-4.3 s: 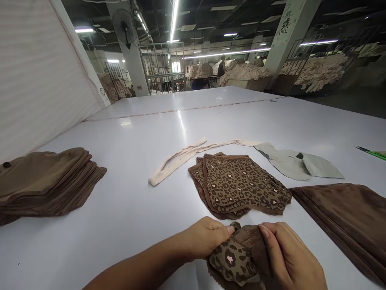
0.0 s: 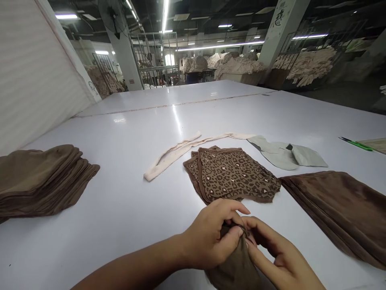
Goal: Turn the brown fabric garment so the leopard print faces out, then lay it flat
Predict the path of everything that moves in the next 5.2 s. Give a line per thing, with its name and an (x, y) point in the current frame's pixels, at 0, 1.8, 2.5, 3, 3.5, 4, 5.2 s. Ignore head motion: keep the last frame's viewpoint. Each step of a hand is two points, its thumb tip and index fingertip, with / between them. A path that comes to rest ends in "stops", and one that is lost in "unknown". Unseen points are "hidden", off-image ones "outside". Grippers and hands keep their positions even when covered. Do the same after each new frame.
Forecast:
brown fabric garment with leopard lining: (235, 264) (219, 246) (208, 240) (200, 241) (220, 229) (233, 219) (220, 218)
left hand: (237, 230)/(248, 213) (226, 216)/(231, 227) (213, 207)/(194, 215) (220, 213)/(224, 205) (221, 207)/(244, 208) (202, 199)/(201, 192) (220, 210)/(211, 214)
right hand: (240, 237)/(233, 223) (237, 236)/(231, 213) (237, 228)/(233, 237) unknown

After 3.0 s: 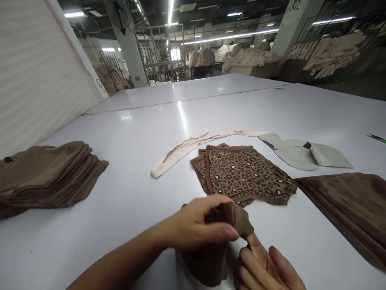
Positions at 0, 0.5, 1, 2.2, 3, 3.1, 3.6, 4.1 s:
brown fabric garment with leopard lining: (212, 246) (239, 238) (249, 225) (233, 222) (235, 237) (233, 237) (239, 248) (231, 247)
left hand: (234, 217)/(238, 208) (239, 213)/(267, 217) (215, 202)/(213, 194) (234, 214)/(222, 217) (238, 227)/(233, 214) (227, 215)/(226, 213) (238, 228)/(228, 237) (230, 226)/(233, 230)

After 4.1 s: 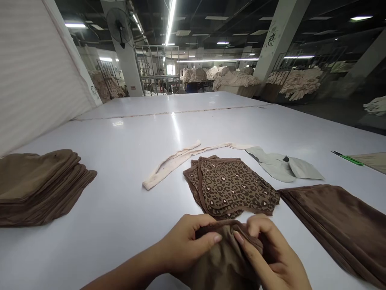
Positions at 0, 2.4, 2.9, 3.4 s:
brown fabric garment with leopard lining: (222, 259) (208, 268) (239, 254) (222, 246)
left hand: (221, 238)/(223, 242) (222, 224)/(213, 241) (207, 241)/(205, 239) (225, 254)/(220, 244)

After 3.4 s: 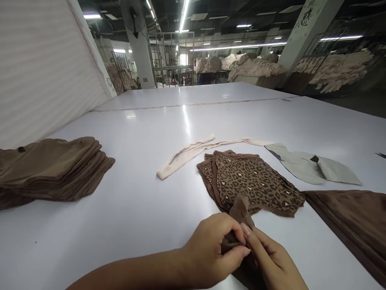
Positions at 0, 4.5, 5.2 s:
brown fabric garment with leopard lining: (242, 242) (262, 264) (240, 253)
left hand: (246, 249)/(240, 239) (224, 211)/(221, 214) (219, 209)/(215, 210)
right hand: (244, 230)/(247, 251) (298, 234)/(296, 227) (252, 254)/(252, 225)

